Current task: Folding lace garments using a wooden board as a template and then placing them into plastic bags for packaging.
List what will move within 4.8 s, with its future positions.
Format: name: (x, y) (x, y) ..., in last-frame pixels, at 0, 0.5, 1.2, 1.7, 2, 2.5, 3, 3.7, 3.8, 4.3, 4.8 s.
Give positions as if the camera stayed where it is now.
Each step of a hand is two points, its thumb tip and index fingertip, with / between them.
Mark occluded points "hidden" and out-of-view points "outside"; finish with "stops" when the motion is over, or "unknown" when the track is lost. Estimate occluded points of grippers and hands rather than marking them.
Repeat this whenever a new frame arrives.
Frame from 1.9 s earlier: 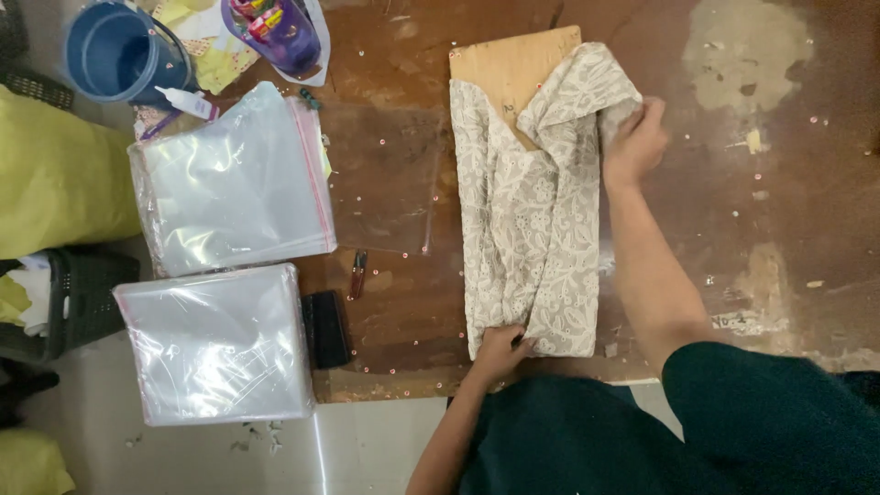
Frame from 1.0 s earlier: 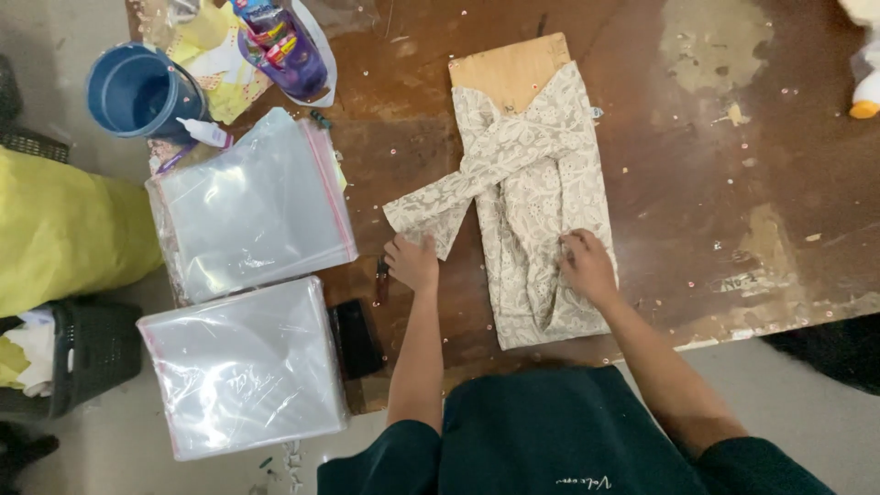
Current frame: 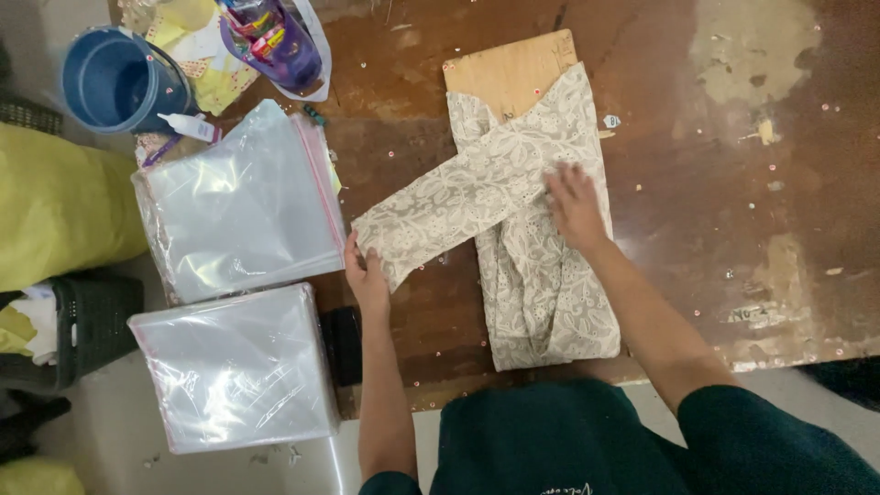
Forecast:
beige lace garment: (529, 220) (510, 192) (509, 215) (509, 209) (498, 157) (492, 182) (506, 258) (510, 251) (503, 244) (507, 256) (526, 257)
wooden folding board: (512, 80) (512, 80) (512, 80) (512, 80) (512, 80) (485, 111) (521, 339) (535, 328) (528, 322) (529, 329) (661, 373)
left hand: (373, 248)/(357, 227) (597, 145)/(605, 116) (435, 317)/(446, 291) (456, 286)/(460, 270) (422, 154)/(421, 173) (424, 192)/(407, 185) (435, 307)/(433, 293) (454, 304)/(450, 292) (450, 301)/(449, 295) (452, 314)/(438, 301) (494, 320)/(492, 311)
right hand: (548, 198)/(540, 178) (504, 201)/(499, 174) (587, 258)/(577, 238) (569, 250)/(557, 241) (539, 136)/(545, 146) (527, 161)/(545, 151) (555, 263)/(553, 233) (582, 261)/(582, 256) (578, 268)/(579, 273) (587, 342)/(594, 336) (717, 437)/(708, 438)

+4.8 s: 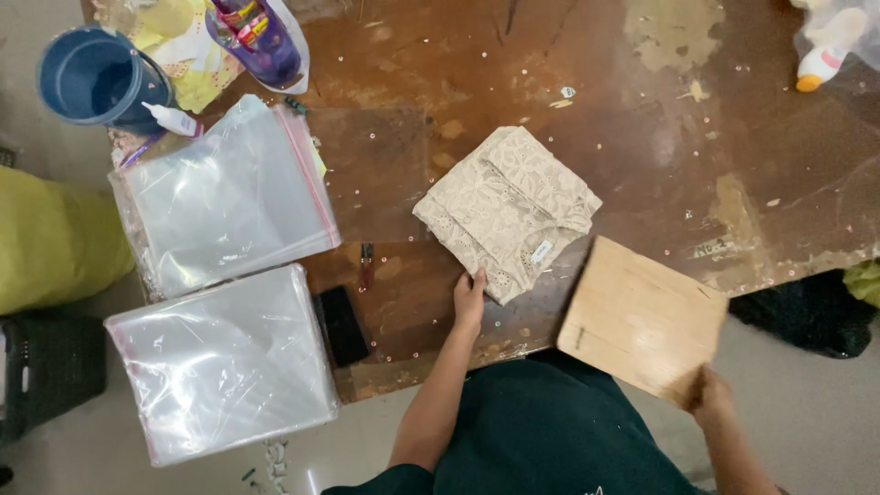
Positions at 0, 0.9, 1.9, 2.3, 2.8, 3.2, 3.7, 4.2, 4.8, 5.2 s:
beige lace garment: (506, 210) (524, 239) (529, 230) (532, 219) (579, 266) (554, 247) (567, 255) (554, 236) (532, 237) (536, 247)
wooden folding board: (642, 322) (700, 128) stops
clear plastic bag: (371, 172) (371, 172) (378, 163) (403, 180) (498, 192) (494, 198) (544, 188) (543, 227) (513, 229) (509, 237)
left hand: (483, 264)/(481, 264) (504, 273)/(469, 258) (421, 159)/(407, 137) (440, 155)/(455, 141) (558, 249)/(572, 239) (606, 269)/(616, 252) (514, 227)/(504, 217) (500, 269)/(491, 268) (518, 216)/(501, 201) (510, 244)/(483, 225)
right hand: (701, 358)/(694, 364) (554, 212)/(563, 190) (526, 227)/(555, 218) (540, 237)/(554, 215) (581, 283)/(583, 261) (579, 273)/(578, 256) (573, 258)/(582, 240) (555, 240)/(571, 215) (523, 246)/(532, 216) (536, 332)/(524, 297)

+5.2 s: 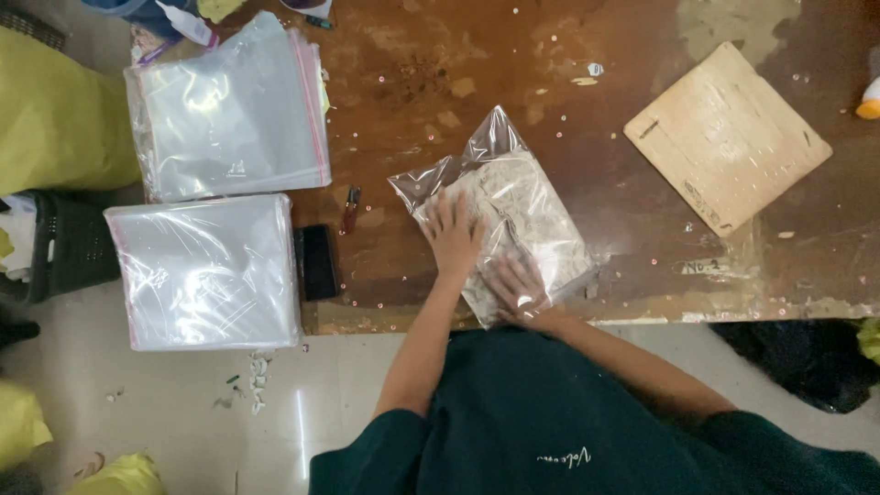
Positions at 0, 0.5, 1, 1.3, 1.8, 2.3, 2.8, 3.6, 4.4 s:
beige lace garment: (512, 231) (503, 236) (503, 217) (533, 192) (517, 134) (496, 162) (482, 160) stops
clear plastic bag: (498, 217) (497, 222) (495, 210) (528, 182) (517, 127) (495, 159) (484, 167) stops
left hand: (485, 223)/(463, 198) (483, 269)/(460, 264) (497, 240)/(486, 223) (551, 251)/(547, 217) (469, 221)/(465, 206) (454, 246)/(452, 234) (456, 270)/(459, 262) (432, 250)/(443, 259) (450, 272)/(444, 265)
right hand: (493, 315)/(490, 278) (533, 265)/(575, 228) (532, 257)/(535, 241) (542, 254)/(511, 270) (546, 241)/(557, 210) (535, 248)/(548, 222) (479, 278)/(475, 267) (611, 264)/(605, 269) (558, 255)/(558, 252)

